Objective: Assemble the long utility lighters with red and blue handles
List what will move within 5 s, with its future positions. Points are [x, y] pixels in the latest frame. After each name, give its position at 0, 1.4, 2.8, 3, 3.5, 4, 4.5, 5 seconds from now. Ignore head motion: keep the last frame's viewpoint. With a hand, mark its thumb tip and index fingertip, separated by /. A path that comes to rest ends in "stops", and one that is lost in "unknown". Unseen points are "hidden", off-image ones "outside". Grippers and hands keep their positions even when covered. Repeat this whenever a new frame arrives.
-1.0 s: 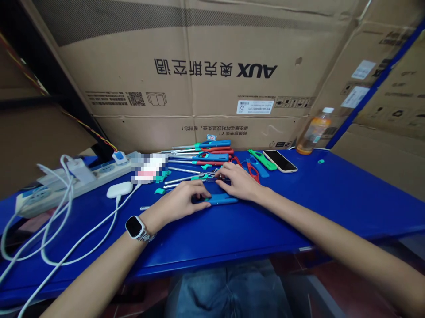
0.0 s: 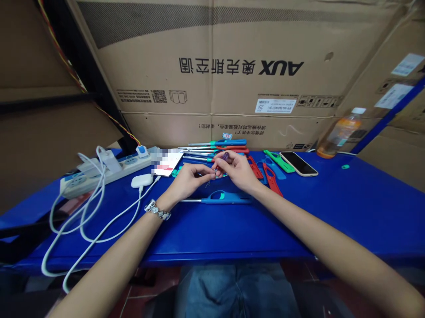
small purple-handled screwdriver: [221, 163] [236, 163] [233, 164] [234, 164] [235, 164] [235, 164] [235, 163] [245, 164]
left hand: [217, 175]/[218, 176] [219, 179]/[217, 180] [213, 183]/[216, 183] [215, 183]/[216, 183] [216, 182]/[213, 187] [216, 181]/[214, 186] [216, 181]/[214, 186] [230, 188]/[226, 181]
right hand: [215, 160]/[217, 160] [235, 152]/[237, 156] [232, 160]/[231, 162] [234, 158]/[234, 161] [233, 158]/[233, 161] [234, 157]/[235, 161] [233, 158]/[234, 161] [243, 153]/[245, 159]

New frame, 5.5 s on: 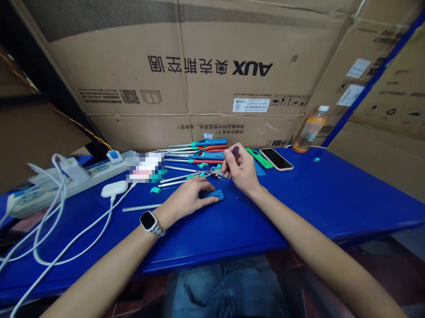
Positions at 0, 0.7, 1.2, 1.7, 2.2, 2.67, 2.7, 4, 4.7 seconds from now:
small purple-handled screwdriver: [228, 165] [239, 175] [239, 174] [237, 171] [240, 179] [237, 177] [237, 177] [232, 165] [233, 166]
left hand: [220, 198]/[216, 194] [222, 199]/[219, 191] [223, 200]/[222, 192] [225, 194]/[222, 194] [221, 199]/[220, 195] [221, 199]/[220, 195] [221, 199]/[220, 195] [218, 186]/[216, 176] [217, 187]/[216, 178]
right hand: [224, 150]/[226, 158] [230, 162]/[234, 170] [233, 160]/[236, 169] [237, 156]/[236, 163] [230, 165]/[235, 175] [231, 163]/[234, 172] [232, 163]/[234, 171] [232, 153]/[231, 160] [233, 153]/[234, 160]

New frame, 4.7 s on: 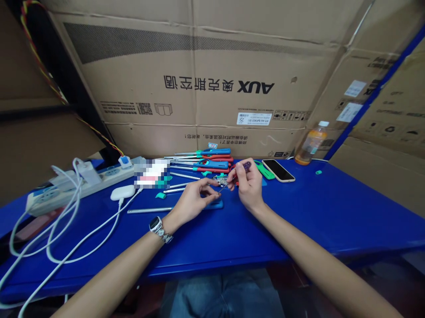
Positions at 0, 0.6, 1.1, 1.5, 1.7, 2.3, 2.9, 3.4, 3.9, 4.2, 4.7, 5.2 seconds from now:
small purple-handled screwdriver: [236, 176] [232, 179] [228, 180] [223, 178] stops
left hand: [220, 195]/[220, 186] [220, 208]/[221, 198] [221, 208]/[221, 199] [213, 173]/[215, 171] [230, 164]/[225, 167] [233, 166]/[229, 168] [234, 167]/[229, 166] [231, 168]/[232, 164] [231, 169]/[237, 167] [235, 170]/[232, 171] [232, 170]/[230, 170] [215, 173]/[220, 171]
right hand: [237, 164]/[237, 170] [228, 167]/[230, 173] [224, 170]/[227, 176] [216, 172]/[222, 180] [216, 172]/[215, 176] [216, 176]/[223, 177] [214, 180]/[221, 177] [217, 181]/[224, 181] [225, 178]/[222, 180] [215, 180]/[226, 179] stops

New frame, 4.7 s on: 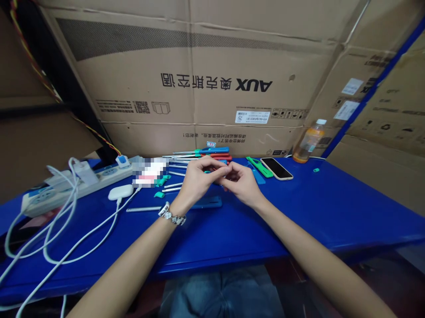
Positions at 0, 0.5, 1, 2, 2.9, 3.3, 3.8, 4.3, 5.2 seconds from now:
blue long utility lighter: [197, 204] [197, 204] [197, 205] [196, 206] [195, 205] [194, 205] [193, 205] [193, 189] [217, 190]
small purple-handled screwdriver: [220, 179] [220, 177] [220, 183] [219, 177] [219, 177] [221, 177] [228, 201] hidden hidden
left hand: [231, 169]/[228, 168] [214, 172]/[219, 170] [216, 206]/[218, 200] [217, 206]/[218, 199] [217, 205]/[218, 198] [206, 191]/[210, 186] [186, 214]/[190, 198] [189, 193]/[197, 186] [190, 164]/[191, 160]
right hand: [214, 179]/[227, 179] [217, 179]/[224, 179] [219, 168]/[209, 167] [215, 169]/[221, 172] [214, 176]/[218, 177] [216, 176]/[216, 174] [215, 192]/[216, 192] [197, 198]/[194, 190] [213, 180]/[209, 183]

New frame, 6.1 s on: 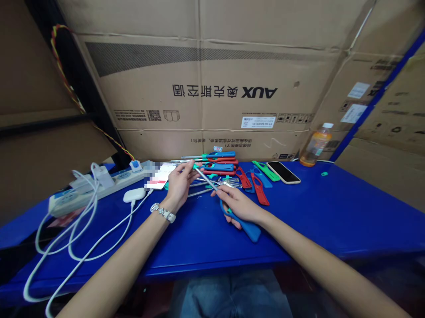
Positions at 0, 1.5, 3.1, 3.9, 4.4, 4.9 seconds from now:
blue long utility lighter: [229, 208] [228, 197] [215, 183] [215, 184] [216, 181] [213, 156]
green plastic lighter collar: [195, 166] [223, 184] [208, 172] [208, 169] [209, 168] [205, 156]
left hand: [196, 160]/[196, 162] [227, 185]/[222, 191] [212, 162]/[218, 169] [214, 167]/[214, 175] [214, 165]/[221, 172] [204, 170]/[206, 162]
right hand: [215, 191]/[211, 196] [215, 197]/[221, 180] [213, 189]/[210, 192] [219, 180]/[213, 190] [219, 177]/[216, 188] [222, 164]/[217, 158]

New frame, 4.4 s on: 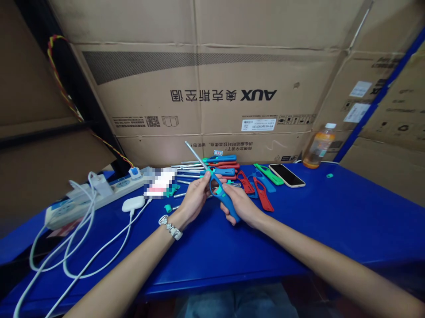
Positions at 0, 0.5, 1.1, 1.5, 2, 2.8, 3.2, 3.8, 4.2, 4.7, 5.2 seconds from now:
blue long utility lighter: [217, 187] [214, 160] stops
green plastic lighter collar: [210, 173] [205, 160] stops
red lighter handle shell: [246, 184] [246, 184] [246, 184] [248, 183] [248, 182] [233, 205] [217, 218] [213, 217] stops
left hand: [214, 170]/[222, 178] [204, 176]/[207, 167] [206, 179]/[207, 169] [225, 181]/[226, 180] [239, 185]/[238, 187] [228, 212]/[230, 194] [214, 218]/[212, 211] [202, 185]/[204, 185] [204, 176]/[209, 174] [204, 183]/[206, 182] [202, 197]/[201, 200]
right hand: [220, 183]/[218, 194] [223, 168]/[218, 163] [224, 166]/[219, 160] [249, 178]/[249, 175] [251, 182]/[248, 176] [239, 201]/[238, 200] [225, 197]/[224, 196] [225, 187]/[226, 187] [230, 180]/[227, 179] [218, 198]/[224, 187] [223, 190]/[222, 189]

